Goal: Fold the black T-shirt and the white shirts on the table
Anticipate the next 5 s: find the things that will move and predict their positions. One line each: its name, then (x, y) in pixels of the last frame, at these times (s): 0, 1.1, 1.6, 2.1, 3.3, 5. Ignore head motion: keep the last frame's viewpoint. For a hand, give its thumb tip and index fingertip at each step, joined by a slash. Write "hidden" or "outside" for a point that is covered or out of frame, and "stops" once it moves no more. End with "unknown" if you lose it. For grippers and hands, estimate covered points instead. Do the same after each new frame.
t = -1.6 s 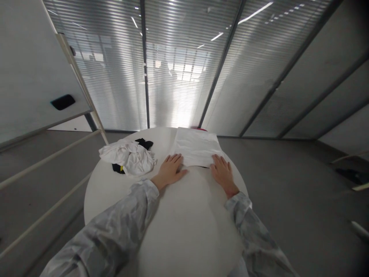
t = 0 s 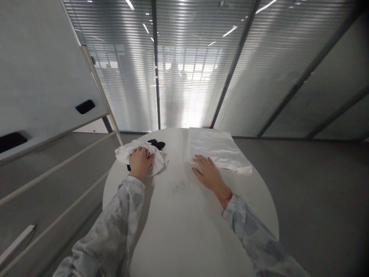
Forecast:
crumpled white T-shirt: (144, 157) (170, 169) (187, 166) (184, 168) (189, 174) (190, 169)
left hand: (171, 154)/(166, 152) (180, 156)/(174, 151) (187, 166)/(190, 152) (193, 174)/(194, 161) (179, 155)/(183, 152) (196, 166)/(197, 170)
right hand: (214, 168)/(213, 160) (205, 178)/(201, 168) (231, 159)/(231, 151) (214, 170)/(210, 160) (224, 174)/(220, 167) (237, 159)/(229, 158)

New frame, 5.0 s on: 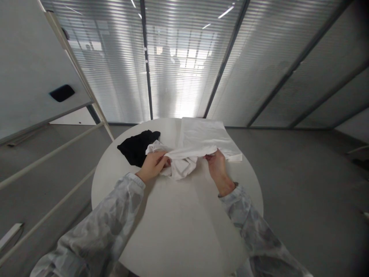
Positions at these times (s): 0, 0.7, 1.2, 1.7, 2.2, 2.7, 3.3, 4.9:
left hand: (189, 156)/(190, 160) (193, 158)/(197, 156) (200, 186)/(205, 154) (176, 144)/(177, 150) (180, 146)/(175, 144) (195, 165)/(197, 164) (194, 162)/(193, 157) (165, 144)/(165, 145)
right hand: (231, 148)/(223, 147) (204, 162)/(203, 147) (218, 151)/(216, 150) (232, 146)/(230, 149) (235, 144)/(235, 145) (232, 145)/(234, 144) (237, 143)/(237, 142) unknown

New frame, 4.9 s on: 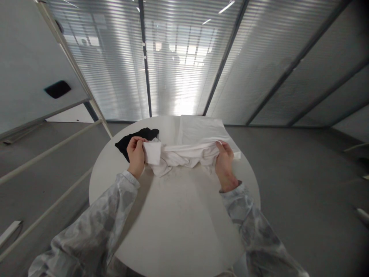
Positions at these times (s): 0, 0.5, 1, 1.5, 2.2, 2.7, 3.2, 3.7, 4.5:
crumpled white T-shirt: (180, 155) (173, 157) (177, 169) (178, 173) (180, 165) (176, 170) (176, 168) (175, 161) (176, 172)
left hand: (163, 141)/(163, 142) (186, 163)/(184, 149) (191, 165)/(187, 166) (185, 156)/(182, 149) (172, 140)/(173, 144) (186, 160)/(179, 157) (176, 147)/(177, 149) (159, 136)/(161, 137) (183, 156)/(179, 155)

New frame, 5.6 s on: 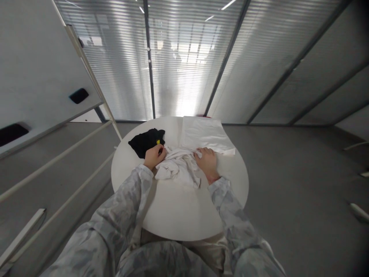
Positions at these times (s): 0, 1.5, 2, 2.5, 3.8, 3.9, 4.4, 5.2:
crumpled white T-shirt: (178, 165) (177, 161) (177, 166) (177, 146) (175, 152) (174, 152) (178, 152) (176, 166)
left hand: (185, 149)/(184, 150) (180, 132)/(177, 135) (171, 165)/(167, 163) (174, 111)/(172, 107) (168, 159)/(172, 154) (175, 169)/(178, 165) (178, 163)/(180, 164) (184, 161)/(179, 162)
right hand: (216, 152)/(217, 150) (221, 144)/(221, 143) (222, 163)/(221, 163) (221, 113)/(221, 110) (221, 155)/(224, 156) (214, 170)/(215, 168) (227, 158)/(226, 159) (211, 159)/(213, 160)

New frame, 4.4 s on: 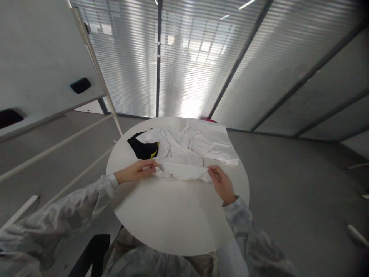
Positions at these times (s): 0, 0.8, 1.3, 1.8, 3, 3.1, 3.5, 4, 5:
crumpled white T-shirt: (178, 156) (173, 170) (173, 170) (174, 170) (175, 165) (175, 165) (178, 167) stops
left hand: (175, 169)/(178, 170) (183, 165)/(177, 166) (169, 162)/(163, 163) (165, 162)/(158, 165) (164, 121)/(163, 122) (165, 125)/(164, 125) (183, 160)/(185, 158) (178, 184)/(179, 184) (165, 196)/(162, 193)
right hand: (229, 169)/(227, 169) (211, 167)/(214, 168) (222, 167)/(222, 173) (221, 169)/(228, 171) (239, 132)/(241, 132) (240, 134)/(241, 133) (222, 155)/(221, 153) (224, 162)/(226, 165) (234, 199)/(239, 200)

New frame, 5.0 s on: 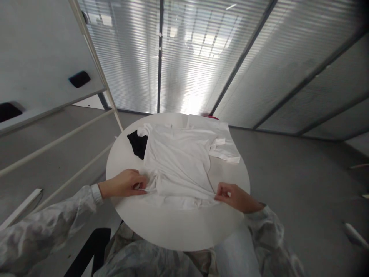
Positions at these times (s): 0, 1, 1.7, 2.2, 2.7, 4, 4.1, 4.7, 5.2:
crumpled white T-shirt: (178, 165) (178, 173) (178, 174) (175, 172) (174, 171) (175, 176) (176, 176) (177, 167) (178, 167)
left hand: (165, 192)/(162, 189) (176, 187)/(179, 188) (168, 184)/(168, 187) (152, 188)/(154, 186) (153, 193)/(159, 195) (173, 128)/(167, 127) unknown
right hand: (234, 197)/(240, 198) (221, 174)/(220, 175) (225, 173)/(225, 175) (230, 171)/(230, 173) (219, 206)/(220, 208) (229, 133)/(235, 131) (229, 133)/(233, 133) (238, 128)/(241, 125) (217, 162)/(215, 156)

